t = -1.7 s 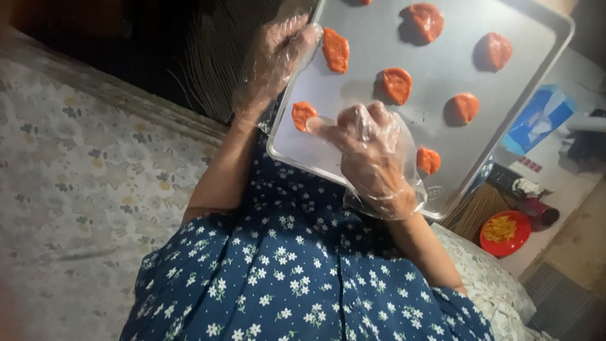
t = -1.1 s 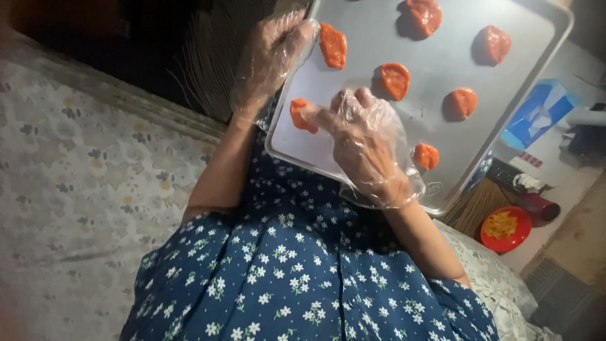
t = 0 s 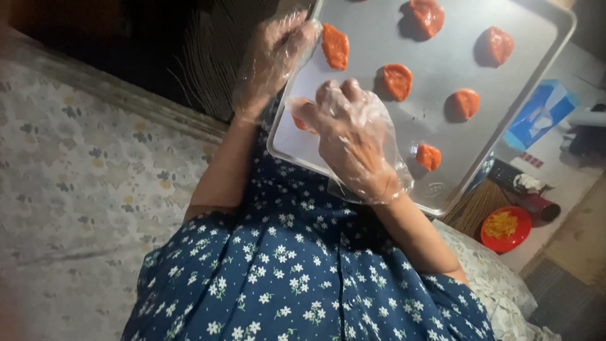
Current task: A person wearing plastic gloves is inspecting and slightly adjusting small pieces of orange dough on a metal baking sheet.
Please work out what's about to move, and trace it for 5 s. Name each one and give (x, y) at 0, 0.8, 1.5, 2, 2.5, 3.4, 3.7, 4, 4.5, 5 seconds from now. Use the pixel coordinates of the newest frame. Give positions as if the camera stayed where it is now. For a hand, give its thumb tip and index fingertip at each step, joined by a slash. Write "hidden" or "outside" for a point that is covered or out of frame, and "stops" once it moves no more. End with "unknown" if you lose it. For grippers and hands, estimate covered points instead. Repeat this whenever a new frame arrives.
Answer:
left hand: (314, 24)/(293, 47) (314, 27)/(290, 48) (315, 26)/(290, 45) (315, 25)/(291, 45) (318, 26)/(317, 53) (315, 28)/(288, 48) (314, 27)/(294, 50) (315, 27)/(290, 46) (316, 25)/(294, 47) (314, 25)/(287, 47)
right hand: (332, 107)/(302, 111) (316, 85)/(311, 88) (331, 111)/(307, 117) (346, 107)/(303, 109) (373, 122)/(307, 114) (323, 124)/(327, 132) (357, 124)/(314, 116) (362, 116)/(342, 113) (358, 122)/(309, 117) (346, 111)/(305, 106)

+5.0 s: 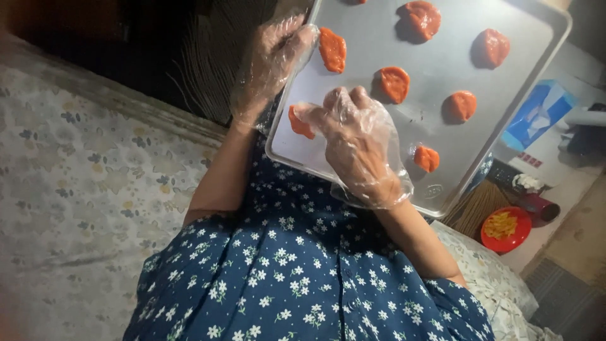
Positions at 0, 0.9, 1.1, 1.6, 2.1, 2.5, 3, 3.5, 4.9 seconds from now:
right hand: (344, 114)/(304, 110) (349, 108)/(303, 96) (351, 108)/(309, 95) (335, 95)/(307, 100) (354, 113)/(317, 110) (305, 139)/(321, 123) (321, 129)/(319, 128) (353, 133)/(309, 122) (388, 108)/(351, 94)

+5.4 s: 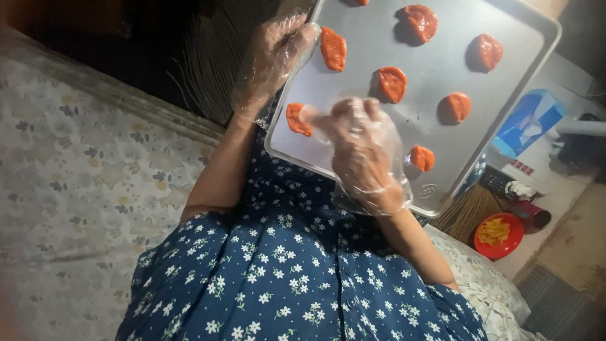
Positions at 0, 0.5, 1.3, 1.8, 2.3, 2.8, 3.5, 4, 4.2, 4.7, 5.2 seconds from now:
orange dough piece: (299, 119) (299, 118) (299, 118) (299, 122) (298, 119) (298, 118) (300, 115) (315, 111) (311, 113) stops
orange dough piece: (489, 52) (488, 50) (489, 49) (488, 52) (491, 50) (490, 50) (502, 42) (508, 46) (501, 46) (502, 47) (502, 40)
orange dough piece: (420, 23) (420, 21) (421, 20) (419, 24) (422, 21) (421, 20) (428, 12) (442, 15) (435, 18) stops
orange dough piece: (362, 2) (362, 2) (362, 0) (361, 4) (362, 1) outside outside outside outside outside outside
left hand: (313, 28)/(293, 49) (313, 28)/(291, 49) (314, 27)/(294, 50) (313, 27)/(288, 47) (313, 30)/(284, 46) (313, 28)/(286, 46) (305, 25)/(307, 36) (321, 35)/(315, 53) (317, 39)/(305, 61) (311, 42)/(297, 63) (312, 41)/(293, 64)
right hand: (357, 124)/(308, 113) (353, 126)/(300, 105) (339, 118)/(296, 111) (356, 129)/(321, 123) (347, 137)/(312, 121) (340, 132)/(296, 117) (529, 103)/(522, 87) (528, 50)/(529, 44) (540, 67)/(512, 46) (530, 35)/(510, 30) (492, 28)/(502, 26)

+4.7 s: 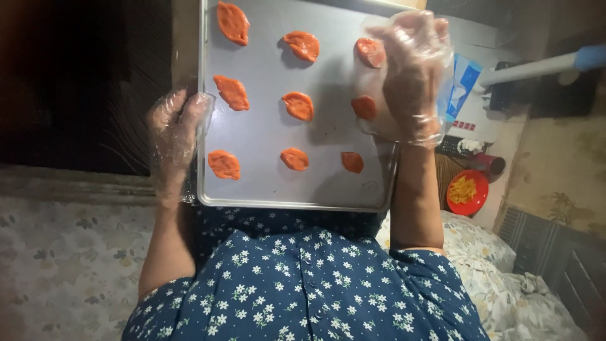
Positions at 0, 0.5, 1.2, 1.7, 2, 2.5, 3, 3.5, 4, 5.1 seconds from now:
orange dough piece: (370, 52) (368, 47) (371, 56) (364, 53) (364, 53) (371, 52) (369, 51) (369, 54) (367, 68) (363, 70)
orange dough piece: (303, 45) (302, 46) (307, 46) (311, 45) (311, 48) (311, 53) (316, 57) stops
orange dough piece: (233, 23) (231, 23) (230, 26) (234, 32) (239, 38) (242, 38) (245, 38) (245, 36) (245, 38) (247, 47)
left hand: (201, 98)/(195, 121) (201, 98)/(189, 124) (203, 103)/(189, 123) (202, 99)/(213, 92) (200, 103)/(200, 110) (200, 97)/(191, 123) (204, 100)/(211, 107) (202, 98)/(194, 120) (201, 96)/(192, 121) (202, 97)/(198, 119)
right hand: (388, 37)/(370, 37) (355, 40)/(363, 35) (283, 31)/(296, 17) (245, 46)/(233, 28) (279, 35)/(274, 26) (302, 49)/(297, 43) (291, 108)/(286, 97) (367, 53)/(362, 44) (366, 121)/(378, 88) (316, 163)/(308, 149)

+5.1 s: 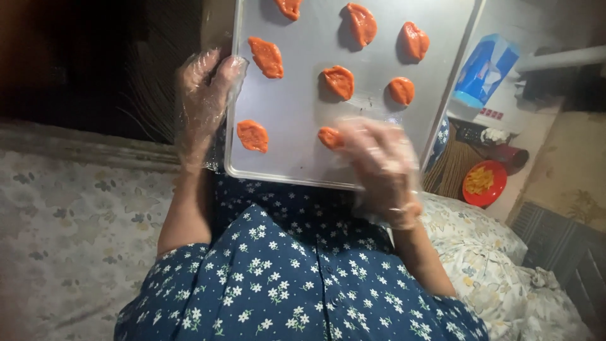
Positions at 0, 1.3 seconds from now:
right hand: (349, 141)/(343, 126) (263, 135)/(255, 117)

